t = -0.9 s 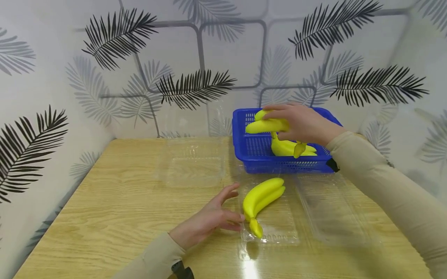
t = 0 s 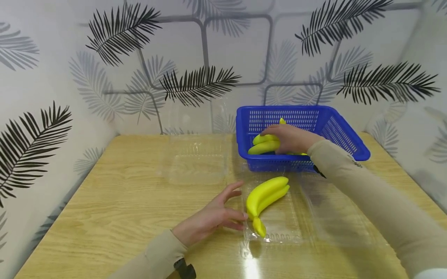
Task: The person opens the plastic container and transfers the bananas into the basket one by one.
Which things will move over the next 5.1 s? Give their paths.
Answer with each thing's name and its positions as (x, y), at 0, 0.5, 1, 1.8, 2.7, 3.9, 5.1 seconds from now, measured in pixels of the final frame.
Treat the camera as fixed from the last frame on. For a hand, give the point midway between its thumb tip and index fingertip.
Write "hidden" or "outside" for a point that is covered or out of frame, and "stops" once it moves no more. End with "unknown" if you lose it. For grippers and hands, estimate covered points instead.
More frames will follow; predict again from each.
yellow banana bunch: (265, 197) (265, 197) (265, 197) (262, 204) (267, 207) (272, 195) (287, 131)
right hand: (266, 144) (268, 143) (266, 145) (259, 198) (260, 208) (264, 190) (278, 133)

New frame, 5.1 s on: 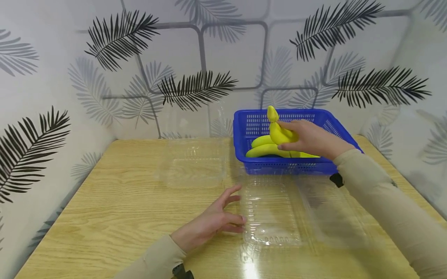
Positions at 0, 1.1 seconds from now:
yellow banana bunch: (283, 134) (267, 156)
right hand: (274, 136) (268, 150)

